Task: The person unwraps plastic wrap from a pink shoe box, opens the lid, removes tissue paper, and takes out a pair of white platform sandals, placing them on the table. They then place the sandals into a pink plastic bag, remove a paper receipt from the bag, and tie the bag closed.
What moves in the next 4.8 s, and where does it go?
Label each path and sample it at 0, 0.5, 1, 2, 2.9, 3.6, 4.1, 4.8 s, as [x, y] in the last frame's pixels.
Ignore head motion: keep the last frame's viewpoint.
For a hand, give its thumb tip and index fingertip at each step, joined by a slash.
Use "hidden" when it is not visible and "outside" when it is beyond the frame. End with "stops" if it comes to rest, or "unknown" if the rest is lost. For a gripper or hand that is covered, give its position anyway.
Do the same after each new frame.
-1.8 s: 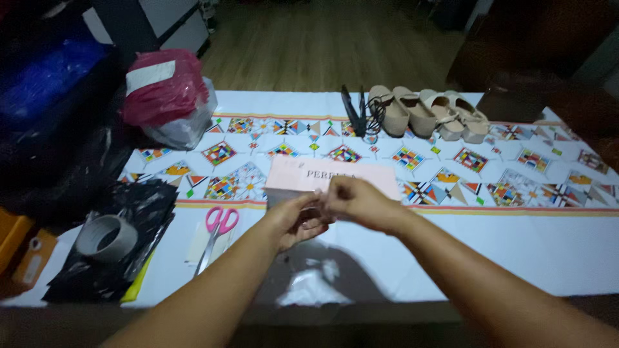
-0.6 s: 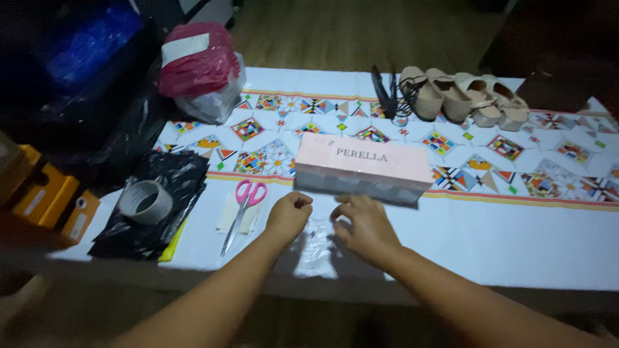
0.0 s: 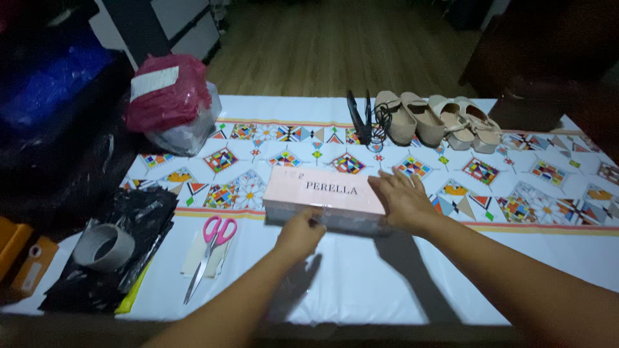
pink PERELLA shoe box: [331, 197] [354, 182] [364, 179] [379, 167] [366, 171] [360, 180] [357, 175] [351, 168]
strip of clear tape: hidden hidden hidden [363, 193] [353, 197] [366, 178] [367, 169] [374, 181]
left hand: [322, 229]/[320, 216] [339, 214]/[338, 198] [363, 198]/[350, 186] [349, 191]/[344, 189] [348, 187]/[350, 189] [340, 209]/[342, 161] [331, 211]/[338, 159] [325, 199]/[340, 176]
right hand: [383, 217]/[371, 177] [386, 207]/[371, 180] [388, 194]/[375, 187] [373, 223]/[383, 203] [361, 208]/[375, 190] [368, 180]/[370, 176] [366, 162]/[371, 165] [374, 174]/[381, 180]

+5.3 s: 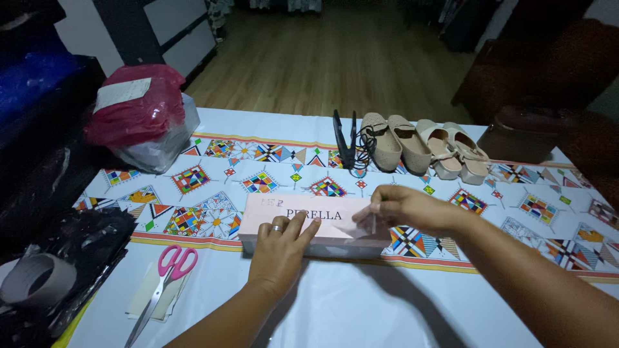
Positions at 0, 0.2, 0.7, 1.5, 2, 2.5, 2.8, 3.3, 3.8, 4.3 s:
pink PERELLA shoe box: [315, 225] [316, 226] [316, 228] [309, 244] [309, 244] [309, 244] [309, 244] [315, 228] [329, 225] [333, 217]
strip of clear tape: [365, 217] [370, 212] [378, 173] [298, 247] [259, 313] [265, 302] hidden hidden hidden hidden
left hand: [295, 248]/[314, 218] [295, 250]/[315, 220] [295, 247]/[315, 218] [252, 261]/[251, 248] [229, 315]/[235, 304] [238, 307]/[245, 296] [247, 276]/[251, 265] [266, 247]/[251, 225] [282, 223]/[261, 204] [278, 216]/[264, 208]
right hand: [375, 208]/[378, 213] [380, 196]/[383, 205] [407, 158]/[406, 164] [307, 238]/[316, 241] [259, 347]/[256, 325] [268, 302]/[267, 290] [288, 271]/[288, 259] [342, 243]/[328, 208] [350, 214]/[334, 194] [332, 216]/[337, 205]

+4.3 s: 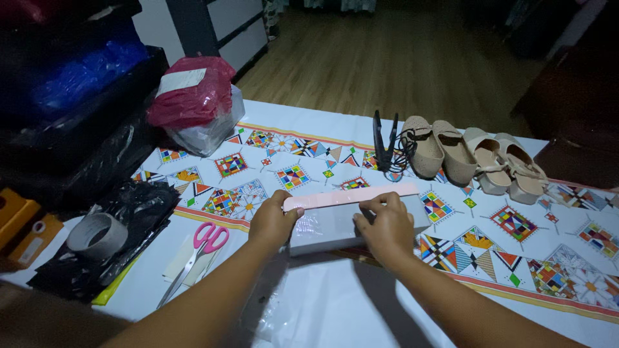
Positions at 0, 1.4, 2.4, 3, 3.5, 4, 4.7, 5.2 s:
pink PERELLA shoe box: [355, 217] [354, 225] [355, 221] [358, 214] [363, 216] [363, 225] [362, 236] [355, 233]
strip of clear tape: hidden [347, 213] [336, 206] [329, 200] [342, 181] [354, 206] [378, 219] [387, 214]
left hand: [302, 211]/[289, 202] [314, 242]/[329, 227] [317, 243]/[328, 221] [320, 243]/[329, 218] [319, 250]/[331, 219] [319, 246]/[323, 210] [317, 275]/[325, 236] [314, 274]/[324, 236]
right hand: [355, 217]/[362, 207] [354, 206]/[356, 206] [352, 217]/[348, 210] [339, 188]/[338, 187] [349, 175]/[350, 179] [361, 200]/[361, 205] [396, 210]/[381, 210] [408, 213]/[399, 208]

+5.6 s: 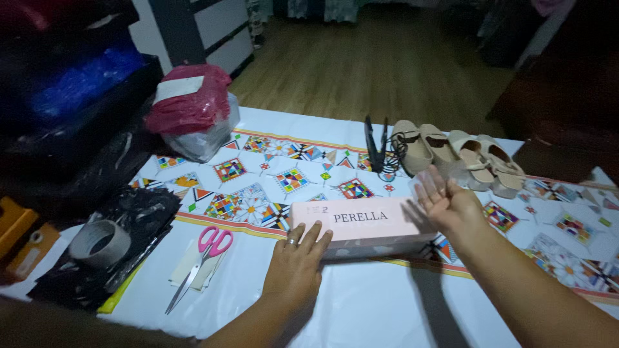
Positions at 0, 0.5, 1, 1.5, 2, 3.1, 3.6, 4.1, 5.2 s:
pink PERELLA shoe box: [362, 226] [359, 232] [359, 232] [359, 232] [359, 232] [365, 211] [364, 212] [360, 215] [368, 232]
strip of clear tape: [432, 181] [359, 233] [285, 286] [284, 290] hidden hidden hidden hidden hidden
strip of clear tape: hidden hidden hidden hidden hidden hidden [340, 223] [333, 230] [341, 261]
left hand: [315, 272]/[326, 233] [283, 284]/[279, 241] [245, 325]/[242, 284] [244, 322]/[244, 288] [288, 271]/[278, 235] [318, 224]/[306, 232] [323, 226]/[298, 223] [318, 237]/[300, 223] [306, 264]/[289, 212]
right hand: [453, 182]/[436, 172] [381, 213]/[371, 215] [294, 275]/[301, 271] outside/[269, 315] [324, 273]/[325, 246] [341, 223]/[347, 212] [339, 220]/[344, 228] [331, 225]/[335, 233] [342, 246]/[344, 254]

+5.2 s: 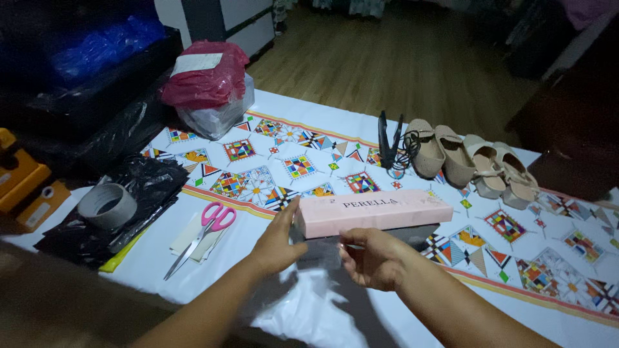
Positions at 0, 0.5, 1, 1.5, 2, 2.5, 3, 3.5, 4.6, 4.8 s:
strip of clear tape: [340, 248] [333, 253] [332, 251] [326, 222] [321, 198] [321, 177] [292, 235] [284, 265] hidden hidden
left hand: [306, 247]/[295, 195] [313, 229]/[298, 200] [310, 233]/[292, 201] [313, 235]/[296, 206] [312, 233]/[295, 204] [305, 237]/[286, 213] [277, 216]/[284, 218] [277, 255]/[276, 252] [317, 219]/[300, 198] [327, 249]/[310, 191]
right hand: [343, 234]/[344, 242] [341, 252]/[336, 258] [342, 247]/[340, 255] [343, 219]/[340, 221] [332, 192]/[330, 193] [332, 167]/[327, 175] [301, 231]/[301, 239] [281, 276]/[285, 292] [346, 230]/[344, 238] [355, 228]/[350, 235]

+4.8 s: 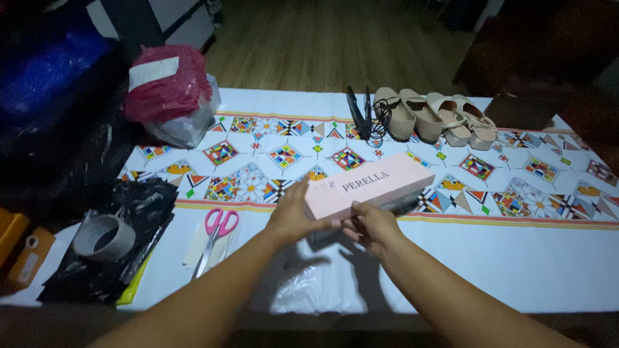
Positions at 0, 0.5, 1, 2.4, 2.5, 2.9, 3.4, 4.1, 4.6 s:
white tissue paper: hidden hidden [353, 192] [358, 199] [359, 200] [379, 182] [369, 177] [361, 180] [362, 181]
left hand: [335, 227]/[305, 176] [321, 213]/[307, 183] [300, 178]/[291, 187] [350, 215]/[332, 191] [355, 217]/[338, 194] [346, 187]/[340, 179] [338, 176]/[341, 167] [352, 215]/[339, 197] [345, 194]/[343, 194]
right hand: [354, 202]/[350, 210] [381, 197]/[382, 191] [395, 204]/[391, 194] [386, 200]/[381, 194] [388, 199]/[380, 193] [382, 167]/[377, 165] [397, 199]/[388, 188] [396, 201]/[384, 192] [393, 179]/[382, 192]

